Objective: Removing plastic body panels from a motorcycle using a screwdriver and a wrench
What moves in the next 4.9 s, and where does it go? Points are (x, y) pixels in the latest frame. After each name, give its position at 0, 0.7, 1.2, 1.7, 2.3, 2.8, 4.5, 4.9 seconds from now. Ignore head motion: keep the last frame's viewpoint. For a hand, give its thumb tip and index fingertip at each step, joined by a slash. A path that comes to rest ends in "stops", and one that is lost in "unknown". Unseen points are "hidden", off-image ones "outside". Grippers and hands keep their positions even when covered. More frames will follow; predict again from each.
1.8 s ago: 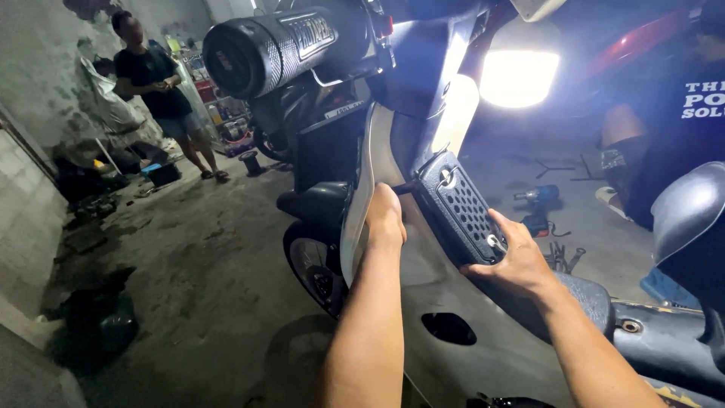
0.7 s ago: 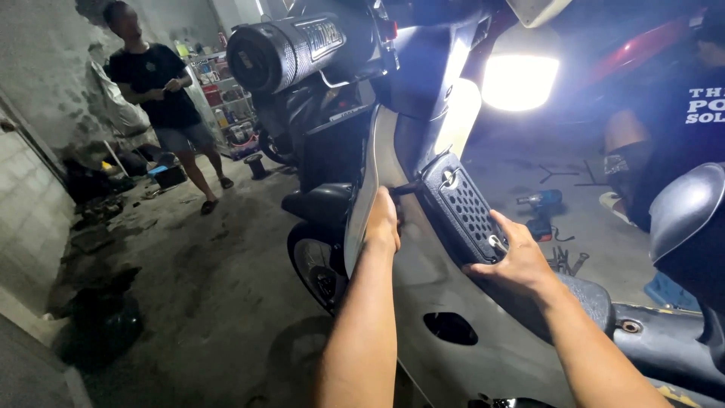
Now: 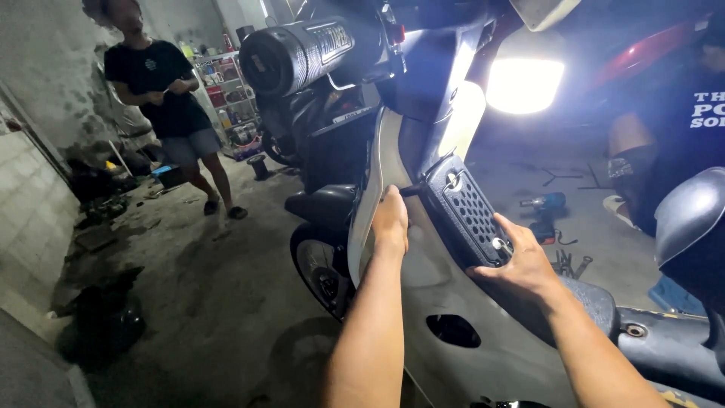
black perforated luggage rack: (467, 214) (465, 214) (466, 215) (472, 210) (479, 204) (532, 187) hidden hidden
small metal bolt: hidden hidden hidden hidden hidden hidden (449, 246) (424, 246)
left hand: (391, 183)/(384, 197) (389, 192)/(387, 203) (383, 206)/(393, 212) (379, 211)/(392, 214) (380, 210)/(399, 219) (385, 218)/(394, 223) (449, 252)/(446, 244) (438, 244)/(435, 242)
right hand: (475, 275)/(496, 213) (472, 274)/(495, 212) (471, 274)/(493, 207) (484, 268)/(500, 204) (502, 261)/(506, 198) (545, 240)/(548, 187) unknown

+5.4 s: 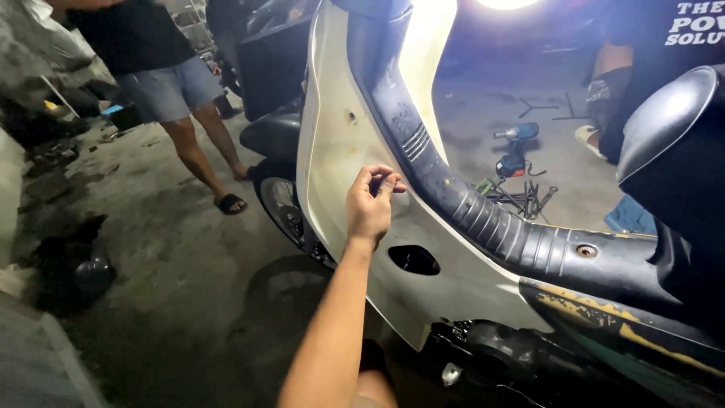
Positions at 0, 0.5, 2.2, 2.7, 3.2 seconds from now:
white plastic leg shield panel: (394, 224) (394, 224) (364, 259) (313, 278) (222, 275)
small metal bolt: (382, 179) (398, 183) hidden hidden hidden
left hand: (392, 175)/(391, 175) (407, 188)/(407, 186) (277, 208)/(281, 209) (221, 268)/(224, 264) (120, 279)/(104, 271)

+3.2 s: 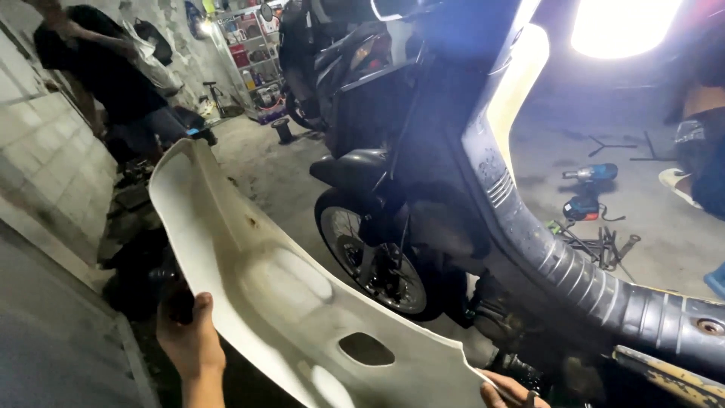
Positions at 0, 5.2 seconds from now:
white plastic leg shield panel: (297, 304) (115, 373)

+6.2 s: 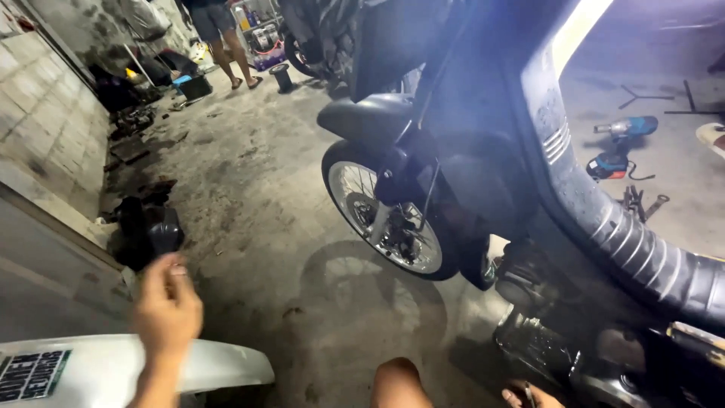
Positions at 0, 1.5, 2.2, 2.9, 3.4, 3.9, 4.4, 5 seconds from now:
small metal bolt: hidden (488, 110) (581, 108) stops
small metal wrench: (529, 396) hidden outside outside hidden hidden hidden hidden
left hand: (174, 272)/(177, 260) (491, 123)/(493, 116) (569, 132)/(593, 120) (574, 128)/(586, 119) (574, 130)/(585, 123) (575, 124)/(585, 118) (583, 119)/(590, 114) (576, 128)/(588, 118)
right hand: (504, 391)/(508, 381) (530, 312)/(530, 299) outside outside (545, 162)/(546, 155) (561, 149)/(552, 160) (566, 144)/(556, 154) (579, 147)/(574, 146)

